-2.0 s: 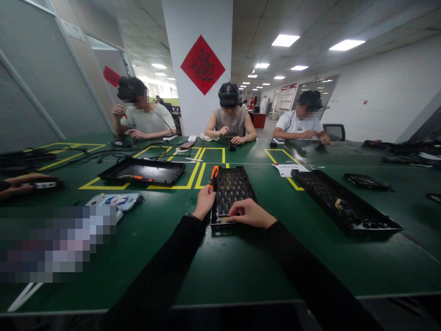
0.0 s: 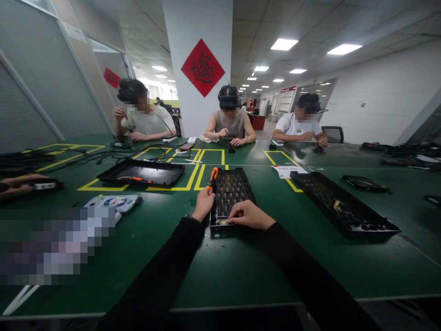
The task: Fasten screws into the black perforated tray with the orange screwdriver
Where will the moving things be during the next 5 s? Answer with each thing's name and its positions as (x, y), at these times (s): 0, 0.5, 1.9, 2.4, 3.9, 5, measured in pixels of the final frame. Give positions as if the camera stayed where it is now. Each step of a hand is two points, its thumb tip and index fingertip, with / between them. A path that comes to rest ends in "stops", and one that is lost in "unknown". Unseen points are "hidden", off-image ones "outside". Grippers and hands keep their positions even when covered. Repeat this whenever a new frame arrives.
orange and black screwdriver: (213, 181) (213, 181) (211, 181) (211, 181) (211, 181) (232, 187)
left hand: (212, 195)/(209, 196) (212, 195)/(209, 196) (211, 194)/(208, 196) (211, 194)/(208, 196) (211, 194)/(208, 196) (227, 208)/(228, 209)
right hand: (230, 222)/(230, 221) (230, 221)/(230, 220) (221, 221)/(221, 220) (222, 219)/(220, 219) (222, 219)/(221, 220) (231, 190)/(229, 186)

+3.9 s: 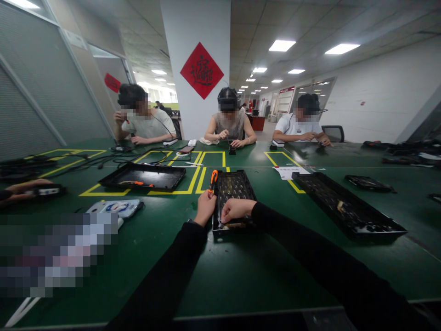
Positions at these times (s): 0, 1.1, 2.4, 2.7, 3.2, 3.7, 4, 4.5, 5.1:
orange and black screwdriver: (212, 184) (234, 190) stops
left hand: (213, 197)/(210, 200) (230, 212)/(230, 212) (227, 215)/(228, 216) stops
right hand: (224, 223)/(224, 223) (234, 193)/(231, 189) (231, 197)/(229, 197) (231, 197)/(228, 197) (230, 197)/(226, 197) (230, 199)/(230, 197) (231, 197)/(227, 196) (228, 200)/(226, 194) (230, 199)/(229, 196)

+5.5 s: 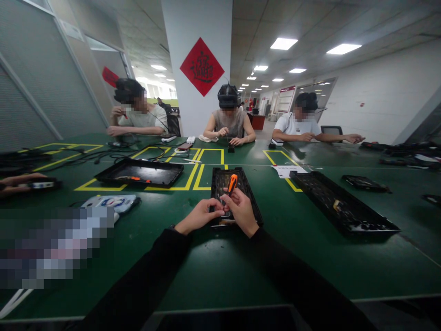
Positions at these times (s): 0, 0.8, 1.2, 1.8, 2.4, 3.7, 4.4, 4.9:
left hand: (225, 212)/(222, 213) (224, 212)/(221, 213) (223, 210)/(222, 212) (223, 221)/(219, 221) (222, 213)/(222, 216) stops

